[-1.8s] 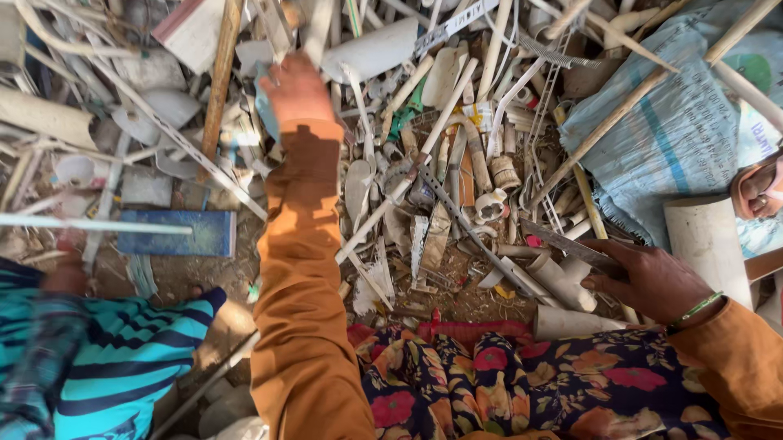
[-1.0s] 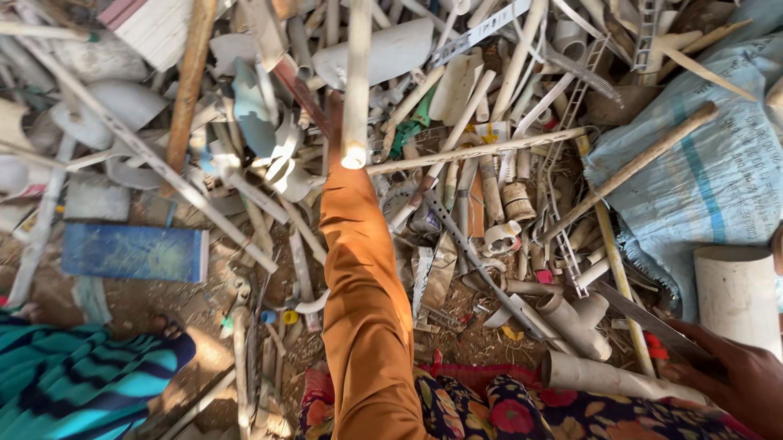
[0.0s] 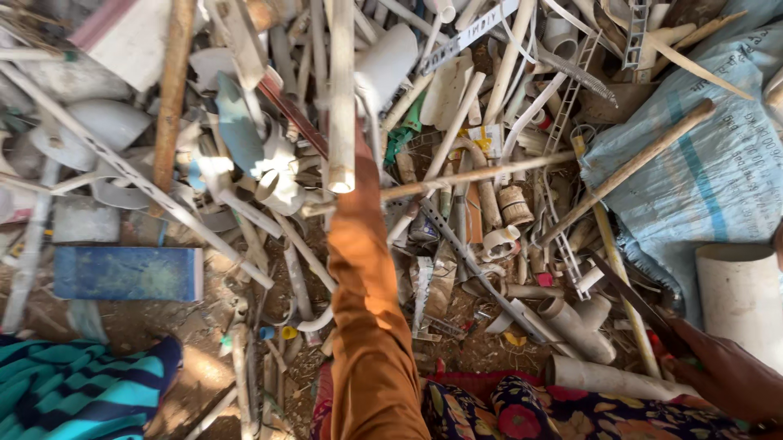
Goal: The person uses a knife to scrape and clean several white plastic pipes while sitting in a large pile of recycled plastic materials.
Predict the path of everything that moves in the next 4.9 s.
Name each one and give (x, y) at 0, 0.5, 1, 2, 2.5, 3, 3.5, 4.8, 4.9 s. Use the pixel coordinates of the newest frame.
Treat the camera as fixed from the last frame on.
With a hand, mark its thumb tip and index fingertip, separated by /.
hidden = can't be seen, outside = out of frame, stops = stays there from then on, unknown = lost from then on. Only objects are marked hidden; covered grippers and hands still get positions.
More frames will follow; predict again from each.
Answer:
curved white plastic pipe piece: (384, 67) (360, 166) (442, 291) outside outside outside outside outside outside
metal knife: (639, 306) (617, 318) (465, 280) (466, 423) (567, 339) (462, 423) (556, 371) (561, 353) (498, 433)
left hand: (330, 106)/(346, 98) (323, 220)/(339, 200) (377, 288)/(378, 261) outside outside outside outside outside outside/(448, 438)
right hand: (669, 361)/(659, 327) (651, 367)/(640, 322) (522, 326)/(481, 285) (548, 436)/(516, 403) (585, 419)/(562, 374) outside/(516, 410) (587, 435)/(559, 384) outside/(566, 375) outside/(527, 416)

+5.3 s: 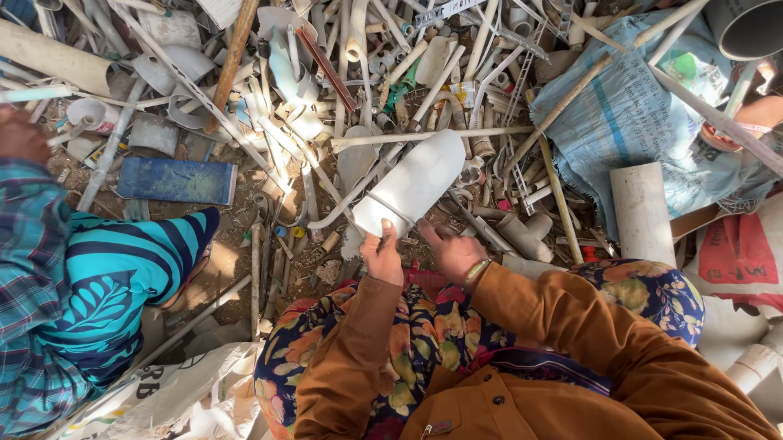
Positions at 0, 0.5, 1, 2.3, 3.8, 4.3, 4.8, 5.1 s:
metal knife: (398, 214) (468, 143) (399, 220) (447, 178) (437, 207) (442, 181) (440, 192) (439, 203)
left hand: (389, 224)/(391, 216) (391, 229)/(390, 219) (392, 225)/(392, 214) (381, 227)/(384, 222) (380, 223)/(380, 214) stops
right hand: (447, 225)/(427, 206) (479, 200)/(468, 177) (457, 217)/(438, 198) (464, 219)/(453, 195) (465, 213)/(461, 196) (455, 211)/(452, 191) (447, 219)/(454, 216) (450, 226)/(444, 208)

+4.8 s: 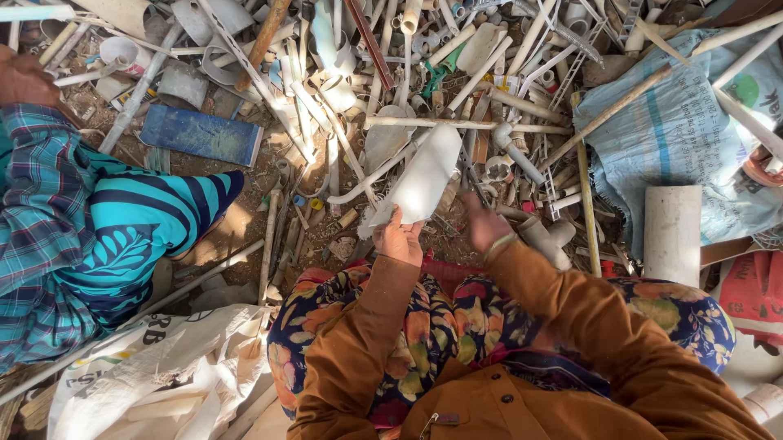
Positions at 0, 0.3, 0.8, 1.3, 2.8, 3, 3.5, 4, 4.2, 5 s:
curved white plastic pipe piece: (425, 175) (428, 176) (436, 175) (440, 170) (460, 172) (461, 176) (461, 171) (460, 171) (457, 168) (454, 168)
metal knife: (465, 186) (463, 197) (475, 175) (463, 177) (508, 147) (456, 182) (500, 147) (419, 196) (512, 142) (461, 186)
left hand: (396, 209)/(397, 202) (402, 210)/(399, 202) (407, 209)/(402, 200) (416, 205)/(422, 207) (434, 209)/(433, 203) (432, 210)/(431, 202) (434, 210)/(431, 207) (431, 208)/(429, 201) (429, 211)/(426, 201) (422, 206)/(420, 196)
right hand: (468, 214)/(475, 212) (471, 221)/(467, 202) (475, 217)/(470, 198) (486, 197)/(487, 175) (510, 197)/(505, 170) (489, 204)/(481, 180) (507, 198)/(503, 168) (477, 218)/(466, 194) (511, 193)/(511, 166) (493, 216)/(473, 188)

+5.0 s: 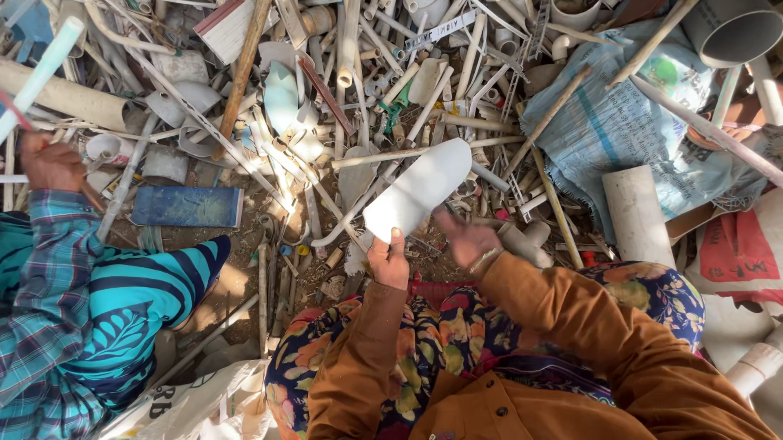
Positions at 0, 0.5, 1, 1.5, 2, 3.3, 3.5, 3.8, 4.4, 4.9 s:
curved white plastic pipe piece: (418, 189) (426, 182) (464, 209) (422, 187) (429, 186) (423, 196) (428, 194) (427, 193) (431, 193) (418, 187)
metal knife: (428, 205) (489, 159) (457, 142) (431, 216) (466, 151) (458, 171) (435, 190) (440, 185) (447, 173) (429, 193)
left hand: (396, 231)/(393, 222) (397, 231)/(395, 215) (441, 235)/(397, 194) (403, 225)/(389, 211) (407, 232)/(401, 219) (401, 233)/(397, 220) (405, 237)/(401, 220) (406, 247)/(402, 219) (405, 245)/(402, 219) (387, 227)/(376, 216)
right hand: (463, 229)/(440, 206) (478, 181)/(481, 173) (468, 189)/(466, 168) (456, 223)/(444, 207) (484, 200)/(478, 187) (469, 209)/(460, 193) (463, 215)/(450, 196) (464, 213)/(453, 196) (468, 207)/(460, 193) (470, 206)/(452, 183)

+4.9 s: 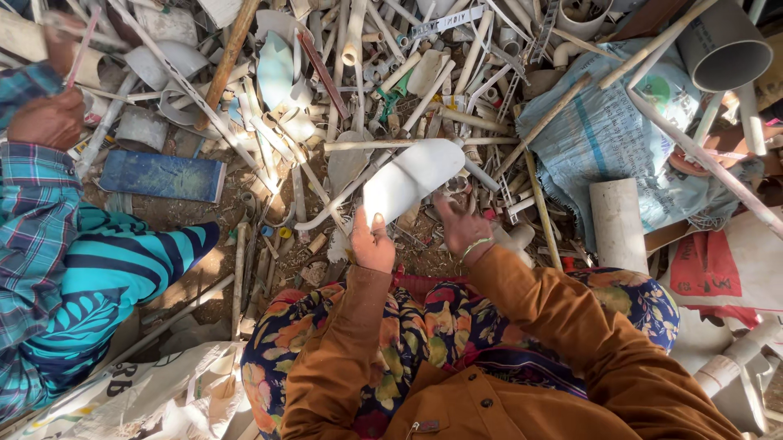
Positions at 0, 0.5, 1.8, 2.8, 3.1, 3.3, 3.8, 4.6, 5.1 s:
curved white plastic pipe piece: (412, 178) (410, 189) (413, 190) (420, 191) (419, 192) (421, 191) (425, 191) (418, 190) (418, 192)
metal knife: (422, 186) (454, 163) (486, 149) (441, 175) (464, 165) (451, 171) (465, 150) (439, 174) (438, 179)
left hand: (377, 216)/(367, 203) (371, 220)/(353, 215) (374, 224)/(364, 218) (389, 222)/(377, 208) (390, 221)/(382, 207) (391, 221)/(382, 206) (394, 225)/(389, 211) (384, 217)/(378, 207) (379, 220)/(375, 211)
right hand: (461, 202)/(446, 178) (459, 203)/(458, 182) (484, 182)/(481, 168) (471, 197)/(464, 172) (474, 199)/(466, 173) (471, 201)/(463, 174) (473, 198)/(469, 175) (471, 199)/(463, 180) (470, 208)/(461, 189)

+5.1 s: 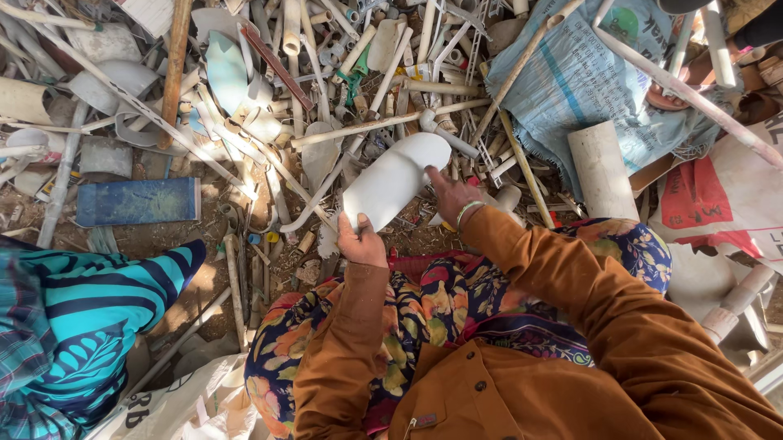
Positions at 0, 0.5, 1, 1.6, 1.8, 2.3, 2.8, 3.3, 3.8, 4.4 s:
curved white plastic pipe piece: (395, 181) (397, 184) (391, 176) (398, 173) (397, 176) (396, 179) (390, 177) (387, 171) (394, 164) (397, 163)
metal knife: (414, 164) (415, 168) (425, 164) (437, 141) (438, 142) (432, 148) (412, 176) (419, 172) (456, 113) (384, 197)
right hand: (450, 187)/(438, 170) (452, 189)/(440, 170) (450, 192)/(445, 174) (455, 171)/(453, 162) (457, 175)/(454, 166) (455, 179)/(454, 161) (449, 191)/(441, 178) (438, 196)/(433, 187) (455, 155)/(457, 154) (421, 201)/(422, 193)

